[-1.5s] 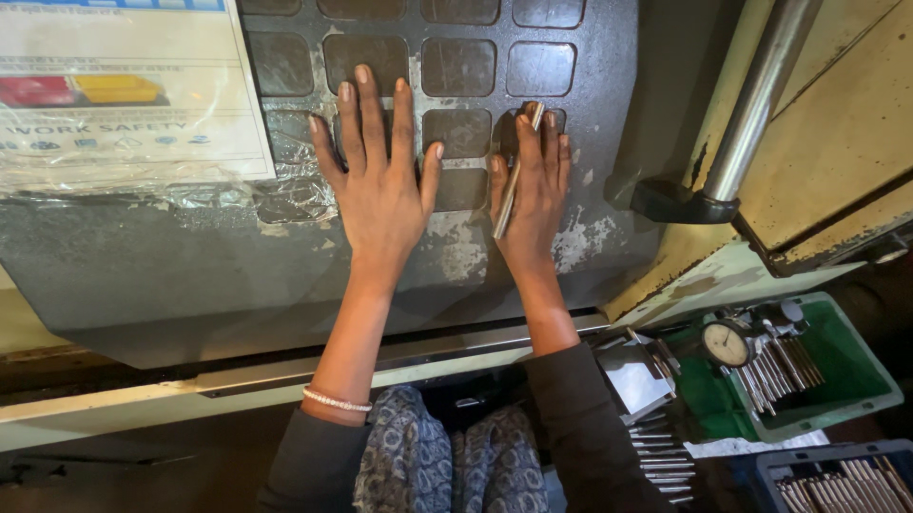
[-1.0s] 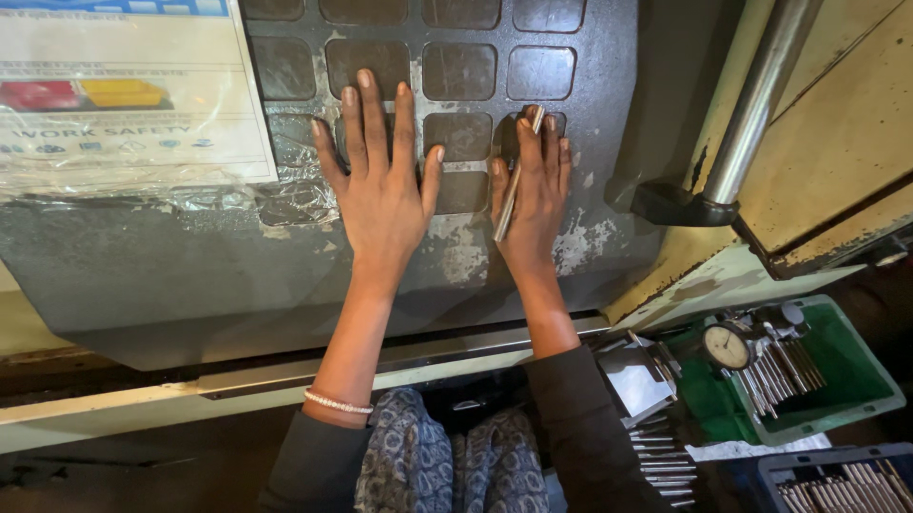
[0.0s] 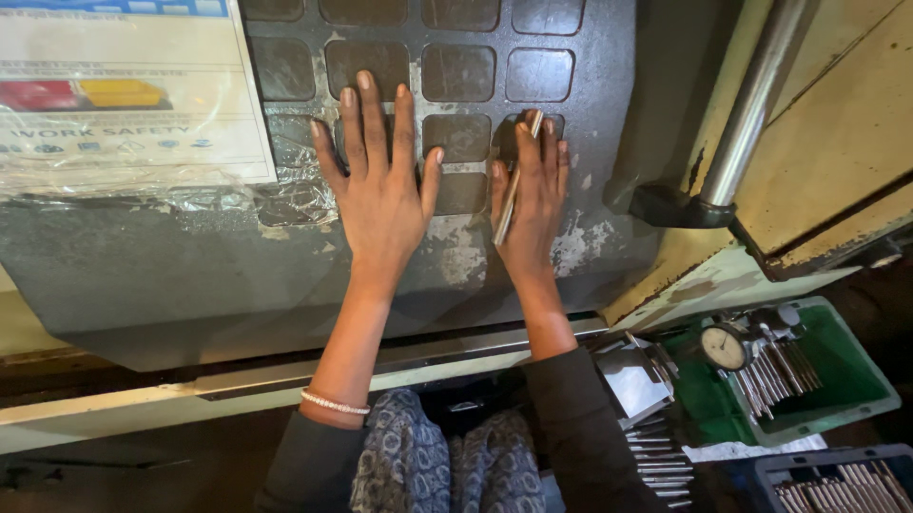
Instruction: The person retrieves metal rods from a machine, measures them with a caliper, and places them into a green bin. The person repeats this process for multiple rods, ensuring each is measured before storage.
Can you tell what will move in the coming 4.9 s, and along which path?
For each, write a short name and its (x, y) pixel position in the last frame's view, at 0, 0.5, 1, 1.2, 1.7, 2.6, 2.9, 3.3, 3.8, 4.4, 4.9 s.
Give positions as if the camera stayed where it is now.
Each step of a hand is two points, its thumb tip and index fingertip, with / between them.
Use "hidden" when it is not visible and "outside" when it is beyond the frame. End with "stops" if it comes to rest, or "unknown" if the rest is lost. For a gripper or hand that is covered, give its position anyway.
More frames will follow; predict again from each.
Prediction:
grey sliding machine door: (431, 164) (431, 164) (413, 170) (414, 169) (326, 193) outside outside outside outside outside outside
steel rod: (519, 178) (598, 276) (745, 324) (743, 321) (709, 343) (378, 301) (346, 234) (328, 173) (358, 150) (325, 134) (319, 132)
steel rod: hidden hidden hidden hidden hidden (249, 151) (249, 151) (303, 130) (355, 130) (329, 167) (347, 136)
left hand: (437, 147)/(400, 88) (498, 156)/(481, 103) (755, 173)/(714, 141) (750, 169)/(715, 148) (665, 189)/(632, 167) (59, 203)/(56, 201) (66, 196)/(50, 201) (78, 189)/(65, 207) (79, 187)/(68, 206) (84, 187)/(78, 214) (81, 187)/(71, 208)
right hand: (500, 162)/(524, 125) (581, 250)/(604, 216) (739, 290)/(744, 272) (734, 288)/(750, 274) (700, 298)/(710, 287) (400, 245)/(385, 252) (373, 196)/(353, 216) (338, 127)/(323, 136) (395, 107)/(368, 118) (333, 118)/(328, 132) (345, 137)/(351, 134)

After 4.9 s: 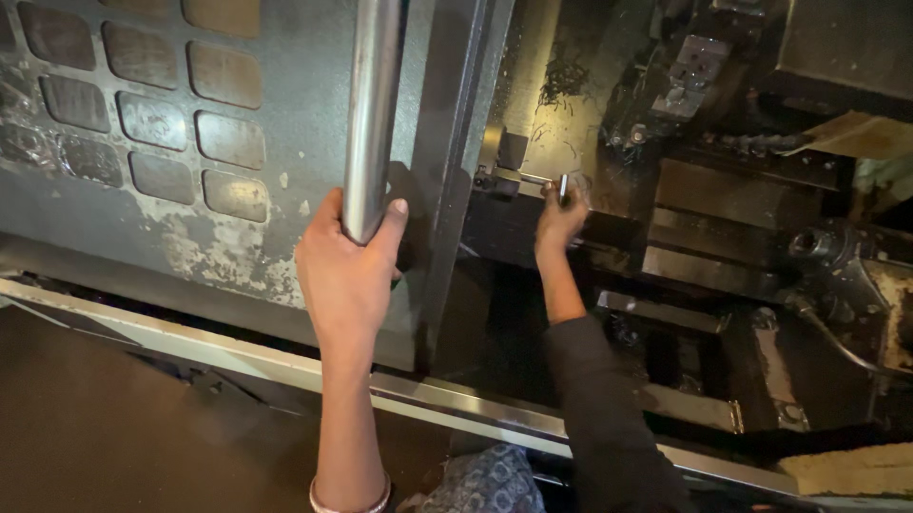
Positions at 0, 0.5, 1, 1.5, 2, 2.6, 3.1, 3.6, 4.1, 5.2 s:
grey sliding machine door: (134, 145) (137, 138) (127, 142) (94, 146) (138, 173) (411, 205) (582, 227) (612, 231) (612, 236) (607, 241)
steel rod: (534, 178) (530, 178) (520, 174) (510, 182) (510, 182) hidden hidden hidden hidden hidden
steel rod: (564, 190) (567, 189) (559, 186) (527, 295) (590, 386) (800, 451) outside outside outside outside
left hand: (399, 200)/(378, 212) (396, 198)/(375, 210) (400, 197)/(380, 213) (377, 192)/(356, 207) (419, 215)/(396, 226) (745, 301)/(703, 257) outside outside outside outside
right hand: (548, 185)/(553, 184) (546, 185)/(551, 184) (540, 181)/(544, 181) (516, 251)/(517, 249) (569, 312)/(573, 311) (731, 360)/(736, 362) outside outside outside outside

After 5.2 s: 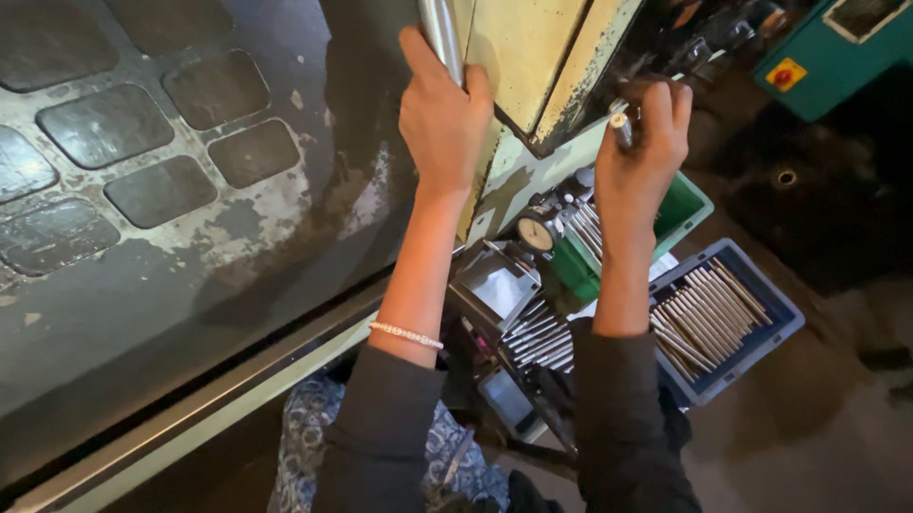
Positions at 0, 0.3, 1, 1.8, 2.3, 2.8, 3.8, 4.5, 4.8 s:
grey sliding machine door: (88, 174) (86, 175) (95, 165) (100, 155) stops
steel rod: (622, 130) (620, 128) (629, 119) (516, 275) (513, 281) (512, 273) (516, 255) (522, 255) (515, 280)
left hand: (467, 63)/(422, 30) (467, 62)/(426, 32) (478, 63)/(426, 23) (483, 107)/(439, 64) (486, 107)/(447, 65) (481, 106)/(440, 61) (482, 109)/(448, 57) (479, 113)/(445, 62) (475, 115)/(441, 61)
right hand: (623, 116)/(627, 96) (622, 120)/(629, 99) (634, 116)/(648, 96) (496, 278)/(497, 269) (500, 290)/(501, 279) (501, 287)/(502, 276) (509, 271)/(514, 256) (525, 264)/(532, 251) (525, 280)/(526, 254)

